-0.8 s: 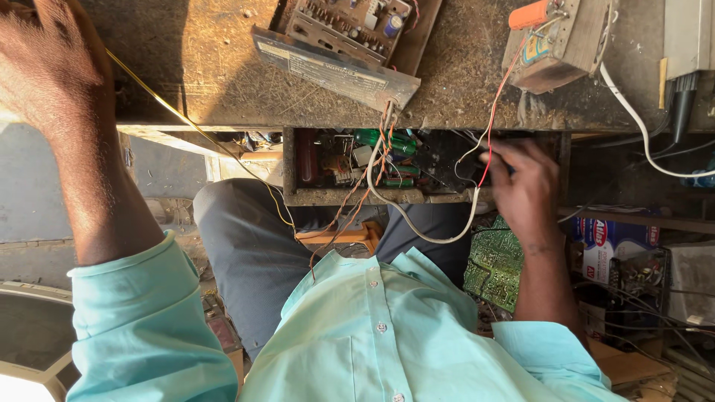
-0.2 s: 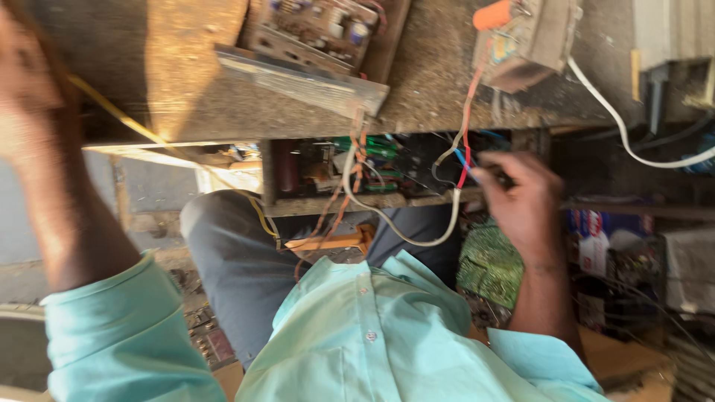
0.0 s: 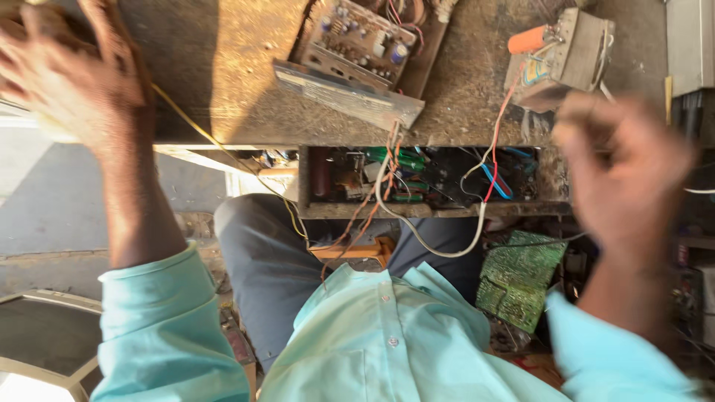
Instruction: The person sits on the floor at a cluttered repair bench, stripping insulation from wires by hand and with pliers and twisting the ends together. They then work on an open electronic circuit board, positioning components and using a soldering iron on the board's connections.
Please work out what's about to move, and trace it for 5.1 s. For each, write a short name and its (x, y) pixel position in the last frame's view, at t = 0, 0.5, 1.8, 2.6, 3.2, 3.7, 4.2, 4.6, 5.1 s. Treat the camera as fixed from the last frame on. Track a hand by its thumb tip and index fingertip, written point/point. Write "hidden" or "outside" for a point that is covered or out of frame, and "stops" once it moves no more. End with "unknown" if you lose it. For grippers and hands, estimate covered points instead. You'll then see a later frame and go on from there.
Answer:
left hand: (86, 10)/(44, 21) outside/(68, 30) outside/(56, 22) unknown
right hand: (565, 131)/(569, 113) outside outside unknown

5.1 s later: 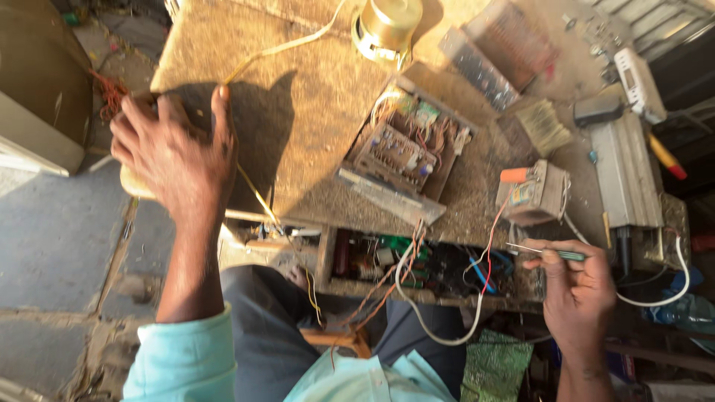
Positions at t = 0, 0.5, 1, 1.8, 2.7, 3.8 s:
small green-handled screwdriver: (552, 252) (496, 120) (461, 109) stops
right hand: (544, 250)/(551, 242) (484, 123)/(502, 105) (456, 114)/(468, 99) stops

